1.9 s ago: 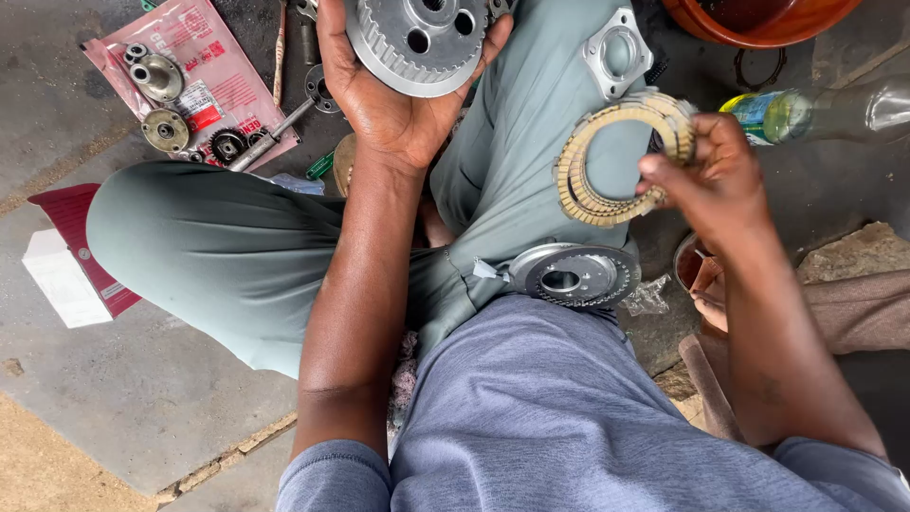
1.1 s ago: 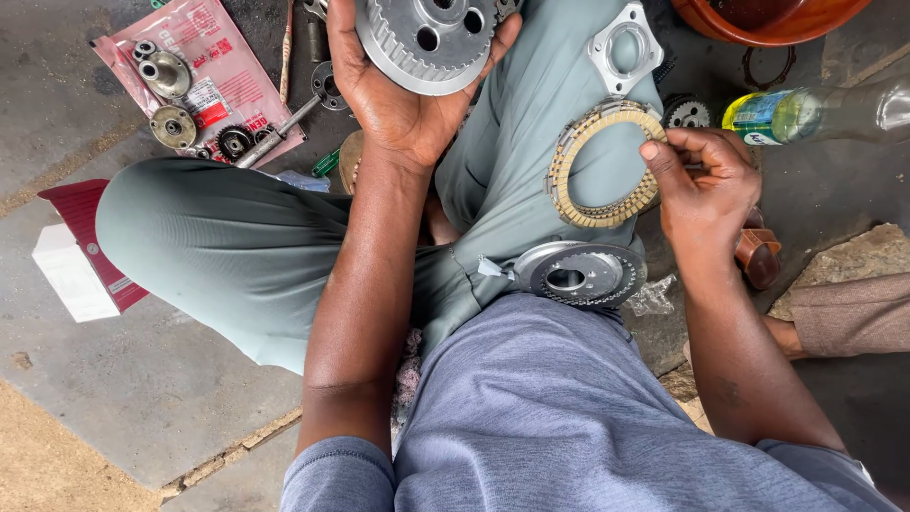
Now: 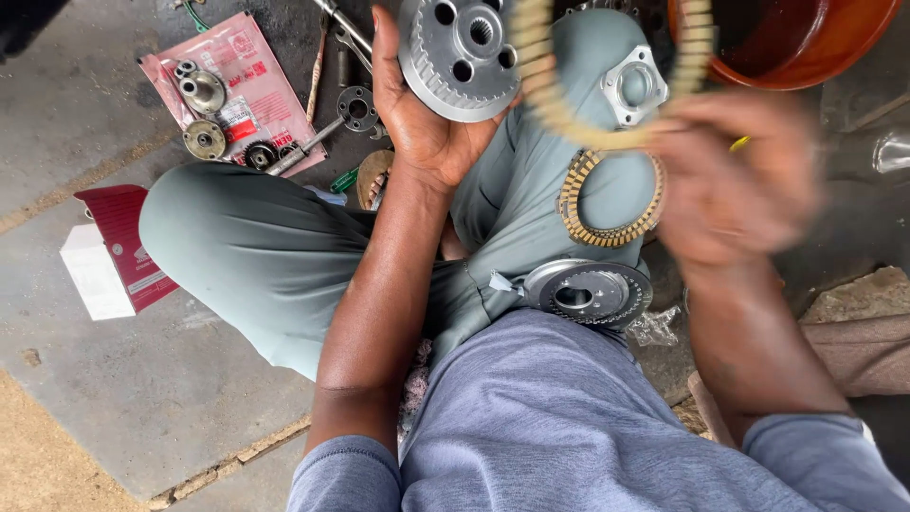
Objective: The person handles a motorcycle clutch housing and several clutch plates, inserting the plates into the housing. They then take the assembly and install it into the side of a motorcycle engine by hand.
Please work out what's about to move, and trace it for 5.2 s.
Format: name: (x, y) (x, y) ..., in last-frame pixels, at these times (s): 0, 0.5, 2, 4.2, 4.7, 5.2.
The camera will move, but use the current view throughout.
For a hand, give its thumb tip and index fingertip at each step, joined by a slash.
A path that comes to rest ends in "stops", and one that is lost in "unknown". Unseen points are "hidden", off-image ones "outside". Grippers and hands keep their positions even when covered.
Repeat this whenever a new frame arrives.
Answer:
silver clutch hub: (464, 50) (476, 50) (376, 30) hidden hidden (446, 42)
tan friction plate: (614, 36) (476, 50) outside hidden hidden (440, 50)
toothed steel clutch plate: (596, 294) (596, 294) (596, 294) (595, 296) (625, 298) (458, 27)
left hand: (368, 17)/outside (356, 15)/outside (263, 16)/outside unknown
right hand: (656, 126)/(664, 126) (541, 119)/(535, 108) outside (617, 292)/(620, 268) (666, 270)/(660, 258) outside

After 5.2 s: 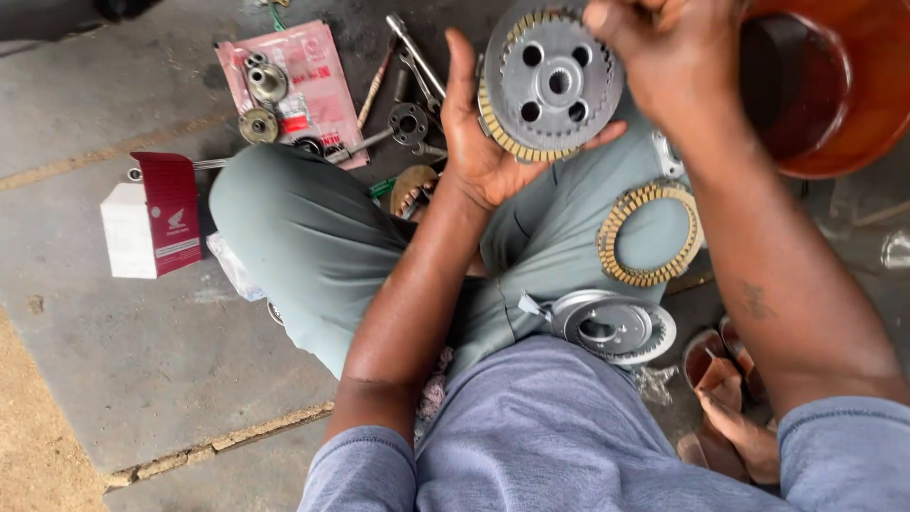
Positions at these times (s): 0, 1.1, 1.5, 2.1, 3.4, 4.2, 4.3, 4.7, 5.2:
silver clutch hub: (552, 82) (521, 68) (523, 68) (517, 69) (523, 96) (532, 85) (530, 81) (527, 84) (544, 89)
tan friction plate: (545, 88) (515, 71) (514, 75) hidden hidden hidden hidden hidden hidden
tan friction plate: (650, 235) (650, 235) (650, 235) (650, 235) (662, 252) (523, 89) (520, 87) (511, 91) (528, 98)
toothed steel clutch plate: (555, 74) (506, 67) (511, 65) (499, 71) (525, 101) hidden hidden hidden hidden
left hand: (444, 38)/(567, 22) (405, 33)/outside (408, 37)/outside (405, 36)/outside (434, 57)/(526, 39) (417, 48)/(555, 32) (413, 50)/(553, 27) (437, 42)/(543, 31) (462, 42)/(563, 37)
right hand: (596, 20)/(606, 7) (525, 150)/outside (536, 155)/outside (526, 157)/outside (716, 236)/(716, 223) (571, 138)/(579, 139) (567, 141)/(577, 135) (554, 162)/(593, 56) (545, 188)/(606, 19)

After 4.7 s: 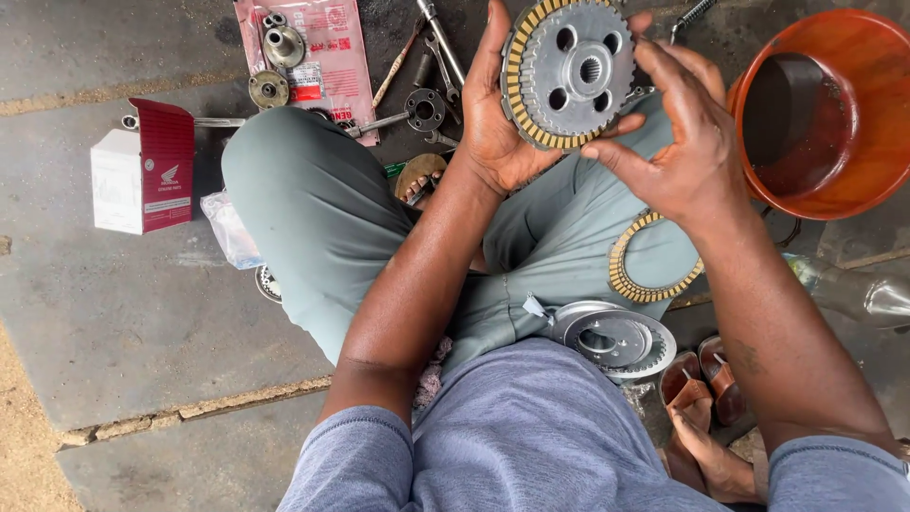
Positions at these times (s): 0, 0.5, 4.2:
silver clutch hub: (572, 70) (588, 77) (531, 49)
tan friction plate: (567, 73) (584, 82) (533, 54)
toothed steel clutch plate: (621, 344) (621, 344) (775, 229)
left hand: (484, 10)/(600, 14) (509, 15)/(617, 24) (445, 2)/outside
right hand: (584, 156)/(645, 49) (573, 181)/(672, 11) (785, 263)/(797, 249)

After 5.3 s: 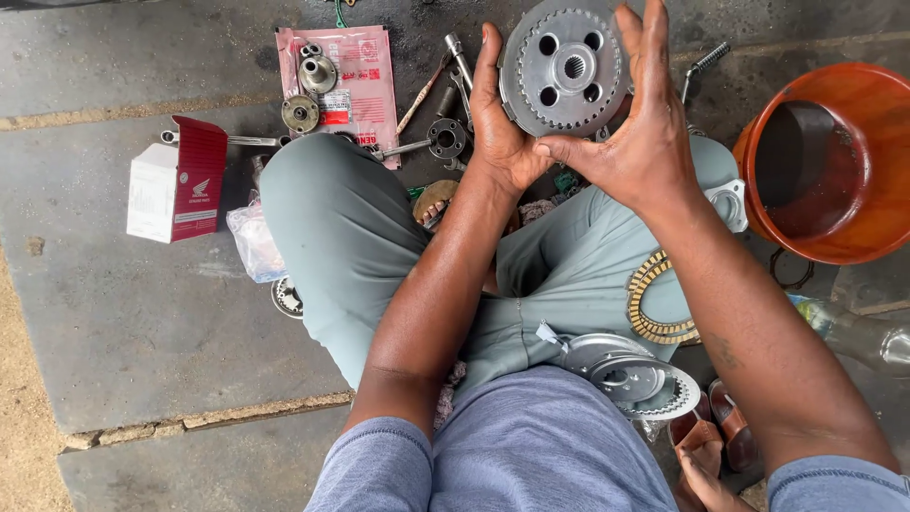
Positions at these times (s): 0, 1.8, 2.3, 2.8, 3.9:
silver clutch hub: (566, 68) hidden hidden (554, 112) (587, 92)
tan friction plate: (673, 296) (673, 296) (686, 305) (747, 259) (582, 97)
toothed steel clutch plate: (566, 68) hidden hidden (554, 115) hidden
right hand: (541, 156)/(664, 11) (737, 254)/(753, 246) (714, 289)/(732, 280) (825, 256)/(840, 243) (573, 166)/(651, 54)

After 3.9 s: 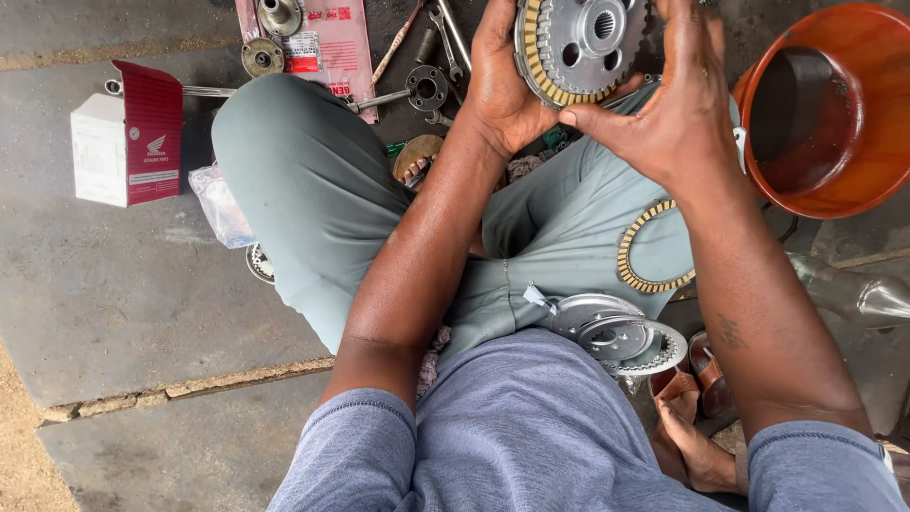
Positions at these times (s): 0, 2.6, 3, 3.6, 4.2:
silver clutch hub: (586, 37) (585, 66) (583, 51) stops
tan friction plate: (582, 40) (587, 68) hidden hidden hidden
toothed steel clutch plate: (633, 346) hidden (584, 51) (590, 42) (583, 46)
left hand: outside outside/(610, 8) outside/(587, 2) outside outside

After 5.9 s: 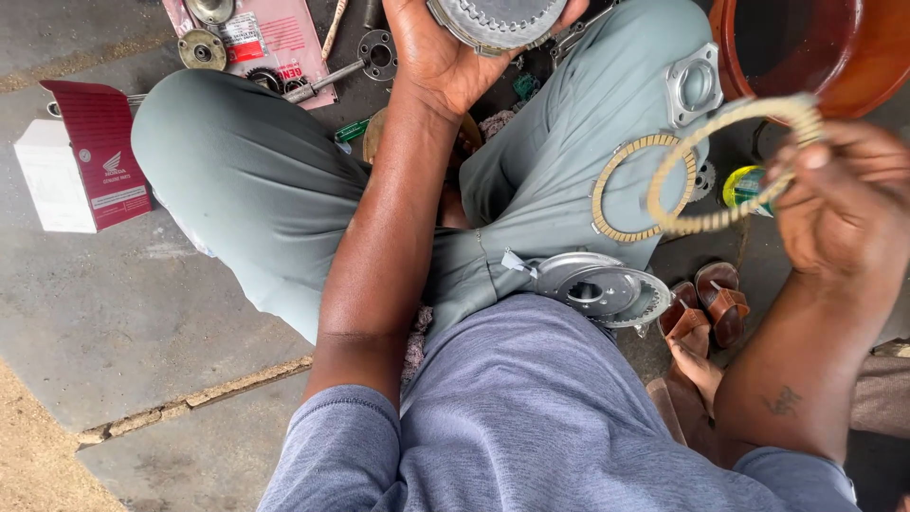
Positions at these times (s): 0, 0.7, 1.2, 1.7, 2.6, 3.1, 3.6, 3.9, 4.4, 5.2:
silver clutch hub: (499, 16) outside outside outside hidden hidden outside outside outside outside
tan friction plate: (735, 165) outside outside outside hidden hidden outside outside hidden hidden
toothed steel clutch plate: (614, 296) (614, 296) (614, 296) (614, 296) (612, 300) (653, 254) (564, 86) outside outside outside
right hand: (804, 151)/(802, 148) (534, 85)/outside (515, 107)/outside (517, 107)/outside (621, 301)/(630, 260) (687, 204)/(671, 191) unknown

